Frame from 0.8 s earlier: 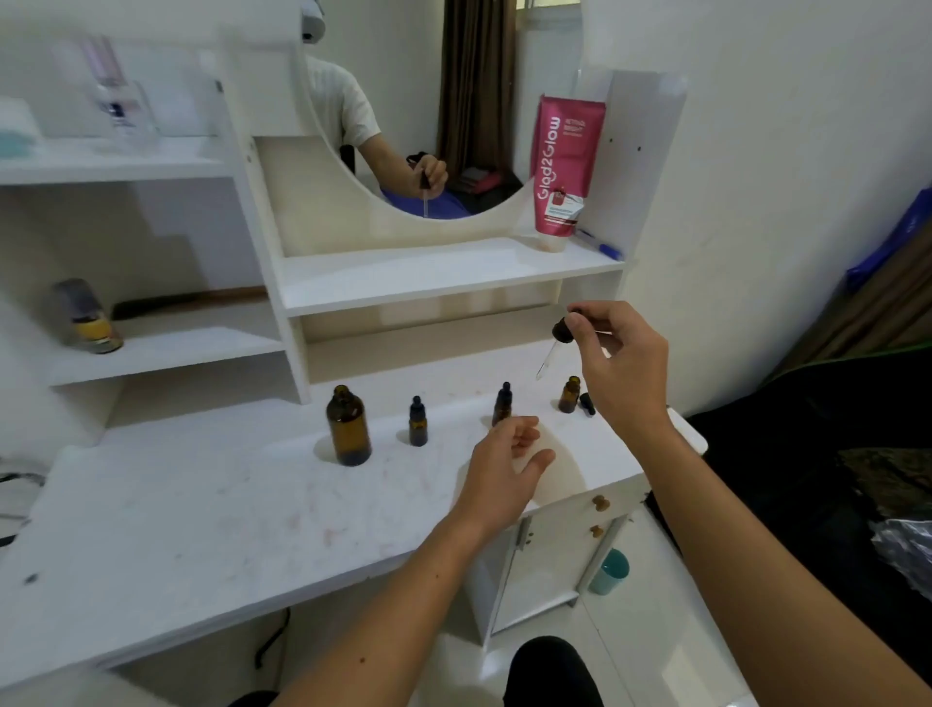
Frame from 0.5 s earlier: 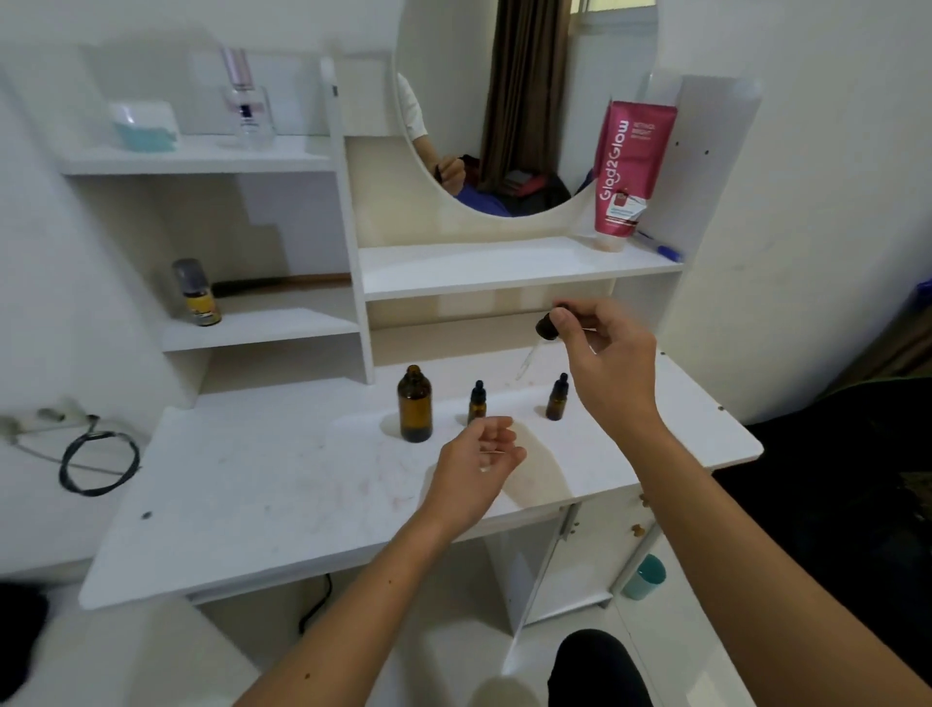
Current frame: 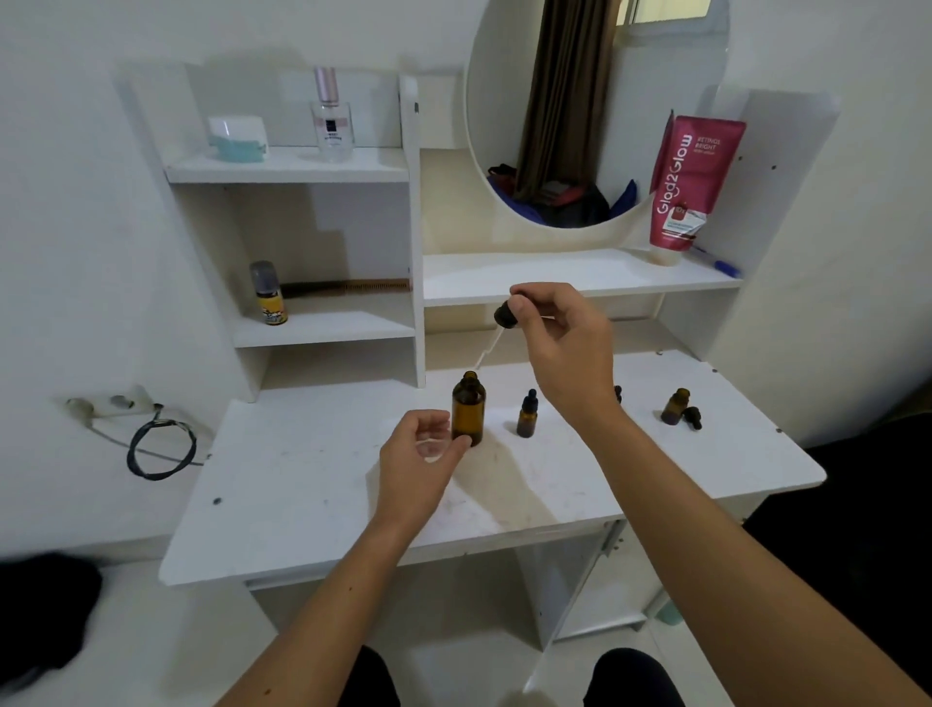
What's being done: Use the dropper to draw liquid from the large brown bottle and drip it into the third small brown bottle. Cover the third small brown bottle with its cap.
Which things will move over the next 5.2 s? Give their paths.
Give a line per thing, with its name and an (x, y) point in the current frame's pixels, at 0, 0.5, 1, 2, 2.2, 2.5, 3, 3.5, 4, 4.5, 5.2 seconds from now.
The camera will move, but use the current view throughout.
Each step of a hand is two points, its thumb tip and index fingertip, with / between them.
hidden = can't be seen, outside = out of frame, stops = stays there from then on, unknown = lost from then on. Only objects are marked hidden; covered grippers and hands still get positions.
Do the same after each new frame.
large black-capped glass dropper: (505, 316) (470, 364) (470, 372) stops
small black dropper cap: (693, 417) (693, 417) (693, 417) (693, 417) (693, 417) (693, 412) (736, 390) (724, 378) (690, 388) stops
left hand: (469, 434)/(447, 415) (468, 422)/(452, 401) (468, 424)/(450, 402) (655, 454)/(640, 423) (672, 439)/(656, 407) (678, 422)/(660, 391) (686, 408)/(675, 387) (683, 409)/(677, 395) stops
right hand: (521, 301)/(519, 292) (477, 351)/(475, 343) (489, 362)/(490, 348) (712, 424)/(717, 413) (698, 427)/(712, 419) (698, 419)/(705, 419) (750, 398)/(753, 388) (738, 384)/(737, 369) (692, 390)/(691, 378) (695, 386)/(694, 375) (689, 393)/(687, 385)

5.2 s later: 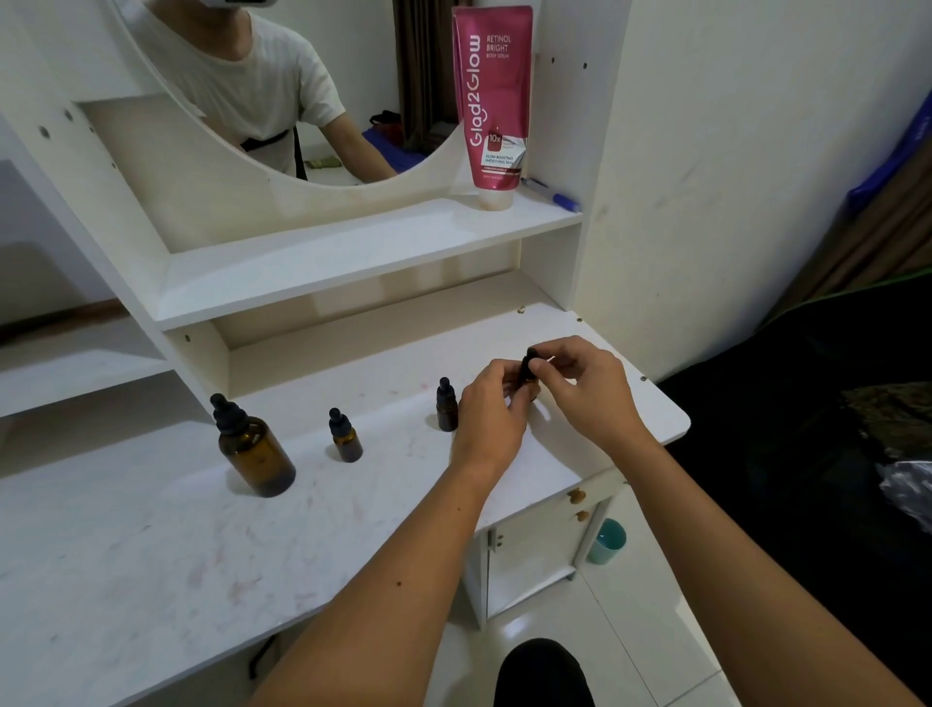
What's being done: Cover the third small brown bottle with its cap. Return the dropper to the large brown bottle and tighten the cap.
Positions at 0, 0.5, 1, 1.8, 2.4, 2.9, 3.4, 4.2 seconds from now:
small black dropper cap: (529, 363) (530, 364) (529, 365) (515, 371) (502, 377) stops
left hand: (529, 383)/(526, 369) (530, 383)/(527, 369) (528, 383)/(524, 372) (489, 469)/(471, 427) (263, 483)/(210, 449) (264, 473)/(247, 445) stops
right hand: (536, 364)/(534, 354) (542, 360)/(539, 343) (532, 367)/(535, 360) (481, 381)/(483, 352) (252, 424)/(245, 387) (224, 413)/(239, 388) (224, 425)/(242, 401) (224, 420)/(243, 410)

